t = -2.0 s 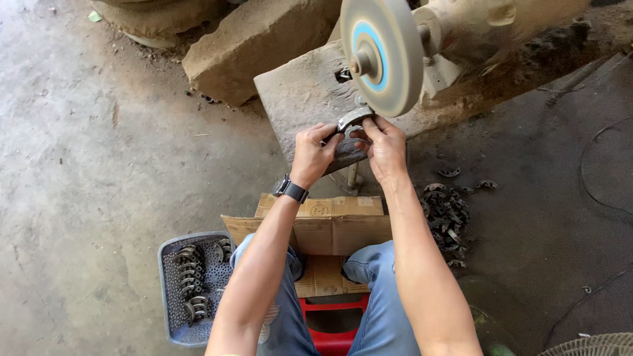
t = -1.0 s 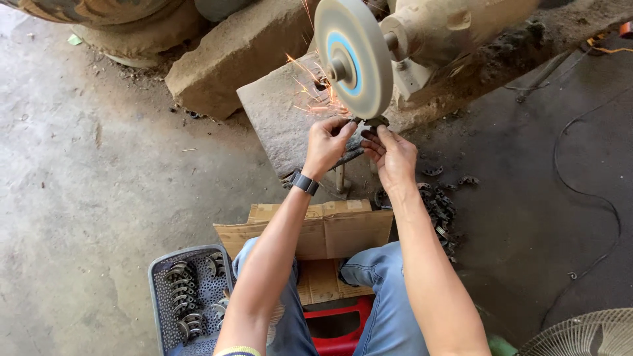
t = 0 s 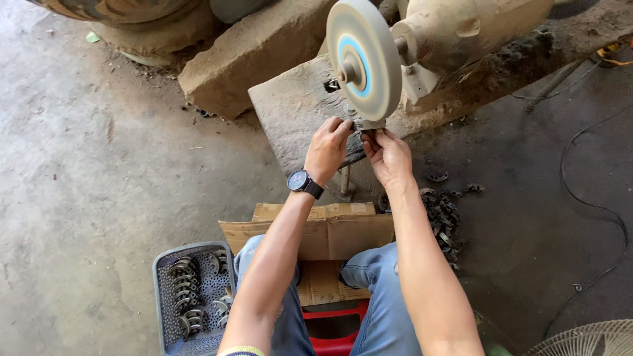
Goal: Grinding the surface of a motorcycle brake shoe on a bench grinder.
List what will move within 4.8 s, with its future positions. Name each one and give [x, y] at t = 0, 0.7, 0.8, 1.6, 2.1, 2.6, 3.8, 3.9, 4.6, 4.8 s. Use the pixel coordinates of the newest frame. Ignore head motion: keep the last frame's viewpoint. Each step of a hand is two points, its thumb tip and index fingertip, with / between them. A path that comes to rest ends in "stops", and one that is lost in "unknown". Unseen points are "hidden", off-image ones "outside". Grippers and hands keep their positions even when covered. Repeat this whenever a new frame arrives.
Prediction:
curved metal brake shoe: [367, 125] [338, 130] [329, 137] [192, 301] [211, 262] hidden hidden hidden hidden hidden
curved metal brake shoe: hidden hidden hidden hidden hidden hidden [445, 230] [445, 228] [413, 176] [378, 149]
left hand: [349, 133]/[353, 122] [329, 148]/[326, 144] [324, 158]/[326, 156] [205, 302]/[202, 305] [221, 261]/[218, 265] [204, 239]/[202, 237] [433, 242]/[434, 230] [432, 241]/[433, 229] [392, 198]/[387, 172] [366, 168]/[368, 161]
right hand: [379, 128]/[373, 124] [351, 124]/[344, 123] [338, 129]/[332, 133] [177, 236]/[169, 232] [197, 228]/[191, 224] [236, 199]/[225, 193] [430, 233]/[438, 230] [431, 234]/[437, 231] [437, 162]/[425, 175] [398, 143]/[389, 152]

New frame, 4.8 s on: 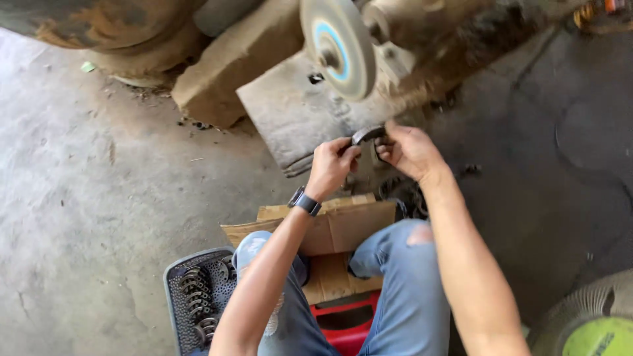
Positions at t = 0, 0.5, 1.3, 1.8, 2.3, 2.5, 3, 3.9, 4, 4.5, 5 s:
curved metal brake shoe: [368, 133] [348, 115] [349, 117] [349, 117] [341, 120] [352, 118] [353, 119] [339, 118] [335, 116] [334, 116] [333, 123]
left hand: [359, 151]/[360, 146] [337, 118]/[336, 116] [339, 119]/[338, 114] [343, 121]/[342, 117] [328, 129]/[326, 124] [346, 123]/[343, 119] [347, 119]/[348, 118] [331, 129]/[330, 122] [327, 129]/[325, 123] [327, 126]/[325, 119] [327, 133]/[326, 126]
right hand: [386, 126]/[378, 135] [359, 119]/[356, 113] [361, 119]/[358, 114] [365, 116]/[361, 111] [351, 123]/[347, 118] [367, 116]/[362, 113] [370, 117]/[366, 113] [355, 117]/[351, 112] [349, 119]/[346, 111] [349, 115]/[347, 110] [349, 121]/[346, 116]

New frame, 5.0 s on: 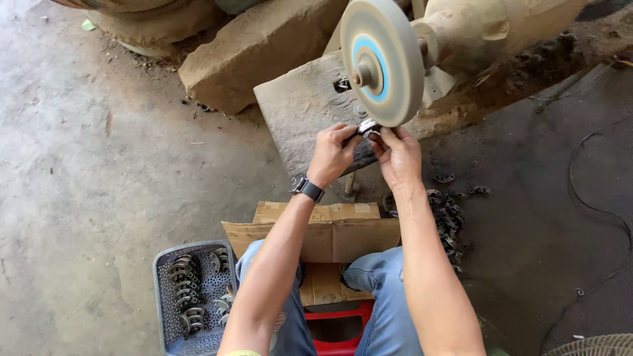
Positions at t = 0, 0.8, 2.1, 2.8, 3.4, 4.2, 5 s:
curved metal brake shoe: [367, 127] [373, 120] [361, 120] [365, 116] [370, 118] [370, 118] [360, 115]
left hand: [359, 138]/[359, 129] [365, 131]/[365, 123] [353, 135]/[352, 127] [353, 134]/[352, 125] [360, 130]/[359, 122] [359, 135]/[357, 129] [348, 132]/[346, 124]
right hand: [384, 127]/[381, 119] [391, 121]/[389, 115] [376, 120]/[374, 114] [376, 121]/[373, 115] [385, 122]/[382, 115] [384, 122]/[380, 116] [372, 117]/[369, 112]

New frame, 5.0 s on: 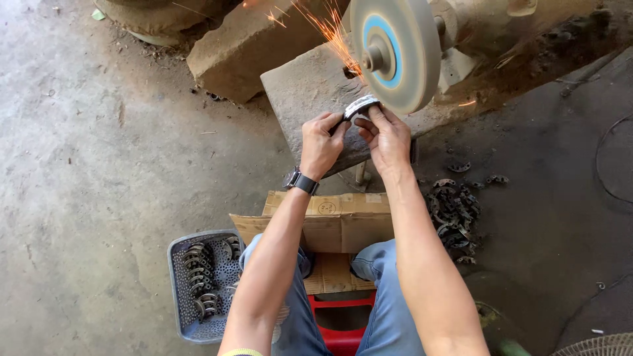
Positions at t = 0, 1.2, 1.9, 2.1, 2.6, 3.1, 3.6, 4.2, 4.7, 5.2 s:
curved metal brake shoe: [360, 105] [367, 107] [379, 108] [375, 110] [366, 110] [386, 113] [388, 114] [397, 116] [403, 117] [391, 110]
left hand: [348, 123]/[346, 115] [357, 121]/[356, 112] [368, 118]/[366, 108] [367, 118]/[366, 108] [346, 121]/[346, 112] [378, 131]/[374, 128] [383, 127]/[381, 122] [391, 122]/[388, 119] [398, 119]/[397, 115] [383, 123]/[382, 117]
right hand: [373, 107]/[370, 101] [386, 112]/[378, 107] [395, 115]/[387, 110] [394, 115]/[386, 111] [377, 115]/[371, 109] [406, 109]/[401, 104] [410, 105]/[404, 99] [417, 107]/[412, 102] [423, 106]/[418, 99] [410, 107]/[404, 101]

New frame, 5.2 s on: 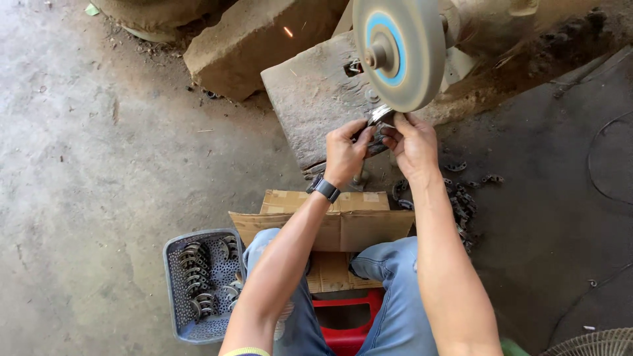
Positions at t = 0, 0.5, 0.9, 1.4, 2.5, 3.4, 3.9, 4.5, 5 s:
curved metal brake shoe: [380, 115] [382, 119] [363, 110] [355, 108] [348, 107] [387, 115] [369, 112] stops
left hand: [373, 128]/[372, 121] [381, 130]/[380, 134] [345, 126]/[344, 118] [346, 125]/[343, 119] [335, 125]/[334, 117] [370, 116]/[370, 119] [358, 123]/[358, 133] [347, 124]/[351, 112] [349, 126]/[352, 114]
right hand: [399, 111]/[392, 106] [401, 110]/[397, 104] [374, 114]/[369, 109] [369, 110]/[364, 107] [360, 112]/[355, 107] [401, 125]/[392, 125] [386, 114]/[378, 114] [376, 116]/[370, 111] [379, 112]/[374, 108]

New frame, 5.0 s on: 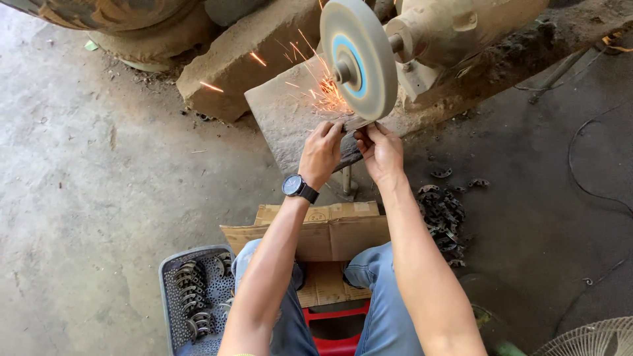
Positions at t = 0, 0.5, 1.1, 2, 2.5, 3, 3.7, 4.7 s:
curved metal brake shoe: [356, 124] [318, 145] [226, 251] [212, 276] hidden hidden hidden hidden
left hand: [341, 135]/[343, 124] [310, 168]/[310, 159] [234, 282]/[227, 265] [223, 274]/[220, 277] [211, 261]/[209, 265] [255, 248]/[252, 240] [515, 300]/[517, 284] [477, 269]/[478, 253]
right hand: [371, 122]/[366, 118] [328, 132]/[318, 133] [226, 239]/[222, 240] [183, 260]/[175, 254] [191, 260]/[183, 250] [433, 210]/[427, 216] [440, 258]/[446, 253] [422, 244]/[429, 240]

